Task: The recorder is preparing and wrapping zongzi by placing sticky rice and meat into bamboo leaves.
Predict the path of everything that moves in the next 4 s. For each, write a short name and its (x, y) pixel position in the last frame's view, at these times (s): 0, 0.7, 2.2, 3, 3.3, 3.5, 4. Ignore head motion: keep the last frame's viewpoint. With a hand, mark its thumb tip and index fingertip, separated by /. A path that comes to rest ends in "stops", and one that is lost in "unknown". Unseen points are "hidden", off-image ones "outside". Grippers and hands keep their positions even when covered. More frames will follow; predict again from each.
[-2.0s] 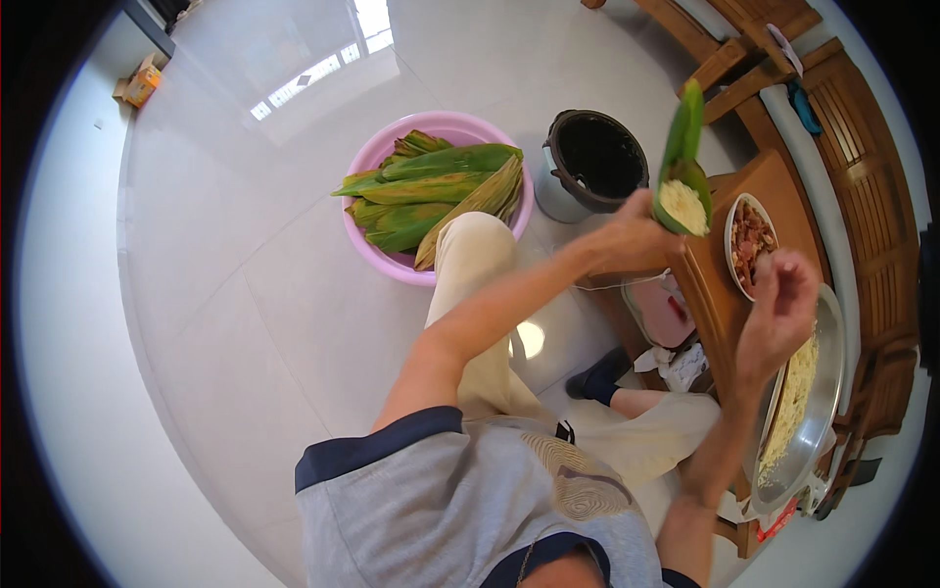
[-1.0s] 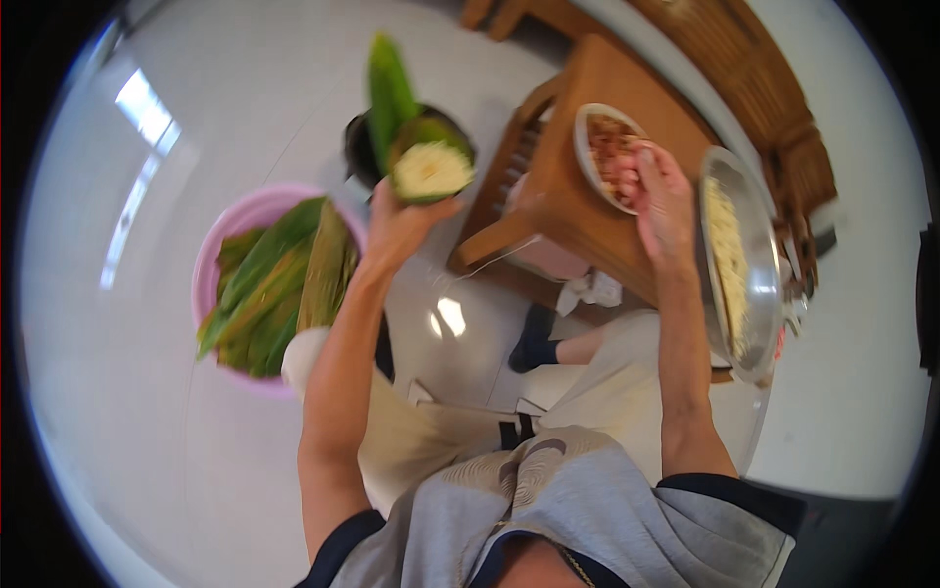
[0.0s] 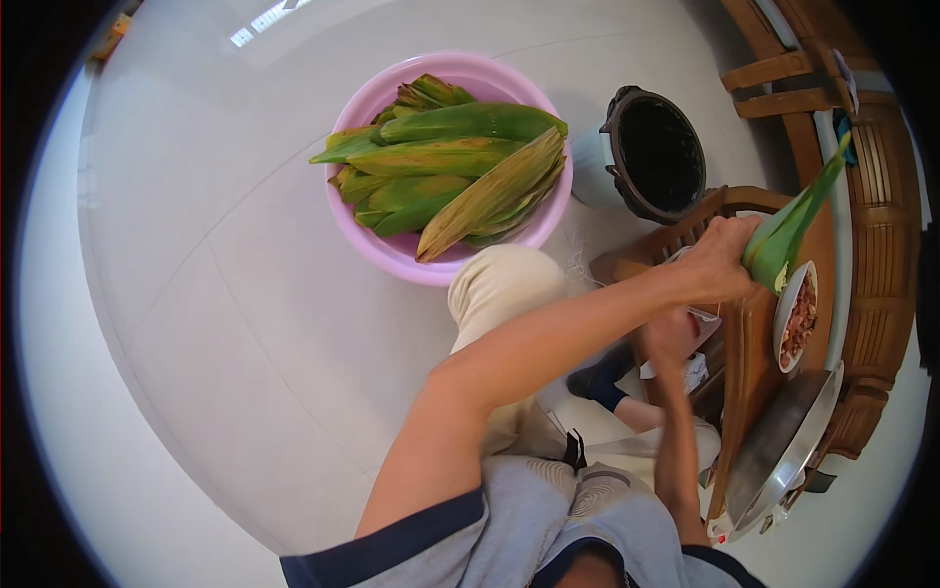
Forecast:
bamboo leaf cone filled with rice: (777, 247) (792, 292) (804, 300) stops
green bamboo leaf with brown streak: hidden hidden hidden (506, 169) (566, 135) (534, 141) (511, 164)
dry yellowish bamboo leaf: (493, 194) (493, 194) (500, 124) (483, 119) stops
left hand: (763, 291)/(767, 250) (753, 308)/(767, 283) (757, 318)/(770, 288) stops
right hand: (646, 308)/(652, 287) (576, 193)/(582, 180) (464, 165)/(486, 147) (518, 160)/(518, 169) (593, 130)/(595, 122) (558, 119)/(549, 119) (513, 160)/(525, 149)

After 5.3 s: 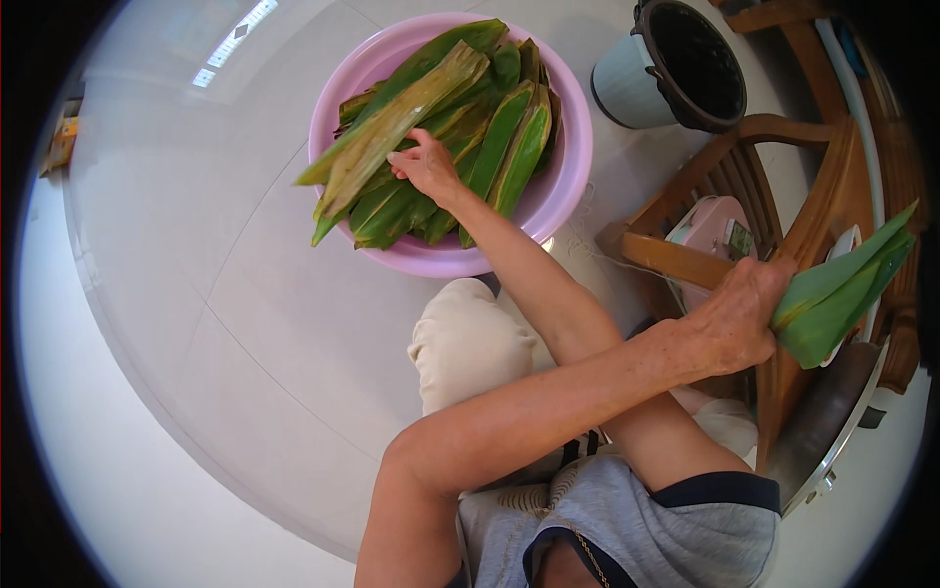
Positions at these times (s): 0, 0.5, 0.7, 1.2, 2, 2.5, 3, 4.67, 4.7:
bamboo leaf cone filled with rice: (824, 309) (787, 282) (765, 248) (795, 259) (802, 279) (732, 193) (755, 357) (804, 413) (810, 427)
long green bamboo leaf: hidden hidden (444, 139) (482, 156) (515, 155) (769, 355) hidden (901, 353) (903, 354)
dry yellowish bamboo leaf: (399, 126) (426, 126) (419, 139) stops
left hand: (769, 324)/(784, 291) (780, 322)/(793, 271) (772, 314)/(779, 254) (775, 321)/(796, 272) (770, 323)/(789, 278) (731, 276)/(736, 233) (719, 413)/(740, 381) (763, 456)/(791, 424) (766, 457)/(794, 424)
right hand: (394, 154)/(407, 142) (439, 139)/(440, 156) (440, 136)/(442, 142) (502, 139)/(501, 133) (517, 160)/(514, 139) (722, 355)/(739, 337) unknown

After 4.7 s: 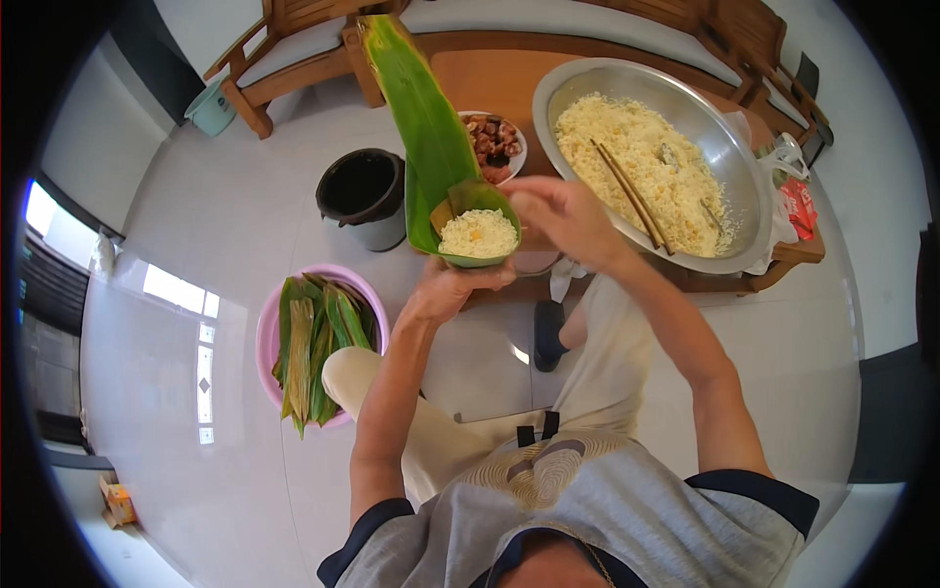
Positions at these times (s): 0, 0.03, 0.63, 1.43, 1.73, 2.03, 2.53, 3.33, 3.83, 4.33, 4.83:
bamboo leaf cone filled with rice: (473, 228) (477, 224) (608, 155) (641, 131) (631, 128) (638, 122) (627, 125) stops
long green bamboo leaf: (420, 118) (422, 113) (583, 51) (595, 29) (605, 28) (620, 28) (607, 26) stops
left hand: (507, 278)/(504, 238) (510, 275)/(508, 233) (585, 147)/(618, 162) (623, 131)/(635, 135) (633, 139)/(629, 124) (638, 136)/(637, 131) (624, 120)/(634, 143) (625, 111)/(641, 136) (620, 112)/(640, 139) (616, 106)/(637, 142) (613, 114)/(639, 142)
right hand: (511, 197)/(503, 191) (516, 207)/(508, 198) (647, 170)/(631, 144) (684, 167)/(671, 121) (658, 169)/(642, 125) (655, 160)/(637, 119) (665, 154)/(655, 140) (671, 135)/(663, 132) (682, 124)/(675, 112) stops

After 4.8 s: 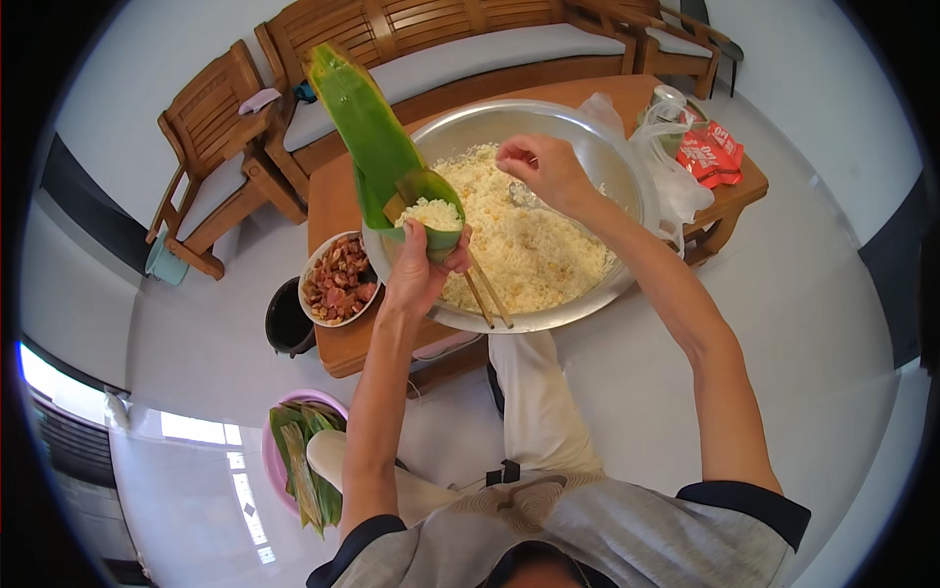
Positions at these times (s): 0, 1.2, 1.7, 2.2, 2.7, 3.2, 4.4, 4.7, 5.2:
bamboo leaf cone filled with rice: (426, 213) (435, 226) (440, 225) (457, 237) (466, 256) (448, 278) (475, 246) (475, 237) (477, 224)
long green bamboo leaf: (364, 125) (392, 118) (389, 109) (441, 105) (578, 177) (577, 267) (586, 251) (593, 231) (568, 235)
left hand: (401, 218)/(454, 218) (464, 227)/(465, 227) (472, 234)/(466, 223) (482, 246)/(484, 239) (453, 246)/(480, 242) (449, 260)/(465, 247) (468, 224)/(492, 235) (421, 210)/(493, 223) (441, 191)/(487, 195)
right hand: (506, 166)/(501, 146) (425, 207)/(452, 203) (434, 221)/(452, 189) (440, 227)/(415, 211) (447, 242)/(431, 239) (453, 279)/(418, 266) (487, 240)/(451, 216) (489, 230)/(460, 213) (493, 225)/(472, 198)

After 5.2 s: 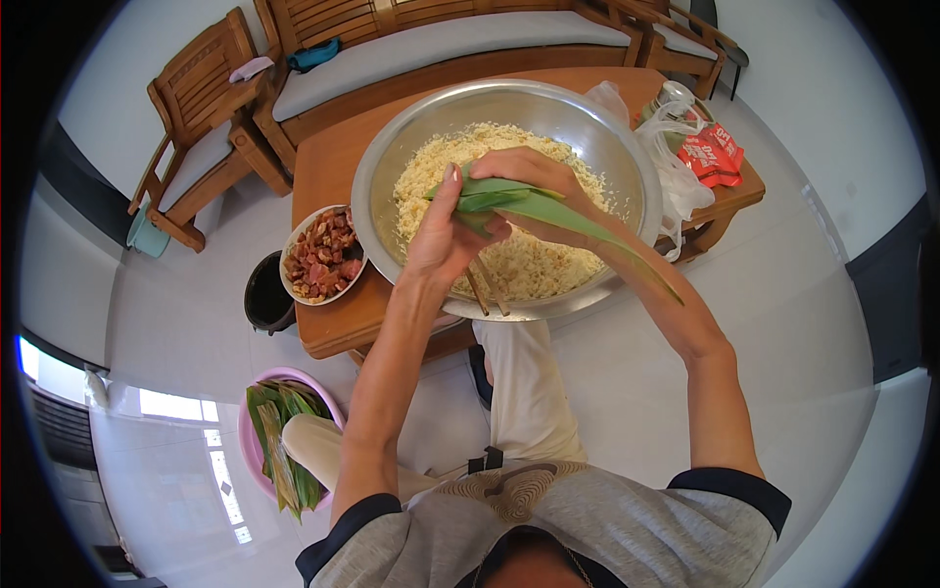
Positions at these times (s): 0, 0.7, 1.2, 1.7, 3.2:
bamboo leaf cone filled with rice: (477, 203) (469, 184) (471, 195) (463, 197) (471, 219)
long green bamboo leaf: (573, 222) (523, 242) (539, 250) (497, 300) (412, 281)
left hand: (442, 165)/(489, 173) (440, 152)/(478, 153) (466, 168)/(493, 173) (444, 168)/(487, 171) (481, 215)/(501, 217)
right hand: (495, 205)/(476, 175) (504, 223)/(490, 178) (490, 178)/(482, 143) (521, 151)/(498, 135) (492, 252)/(513, 225)

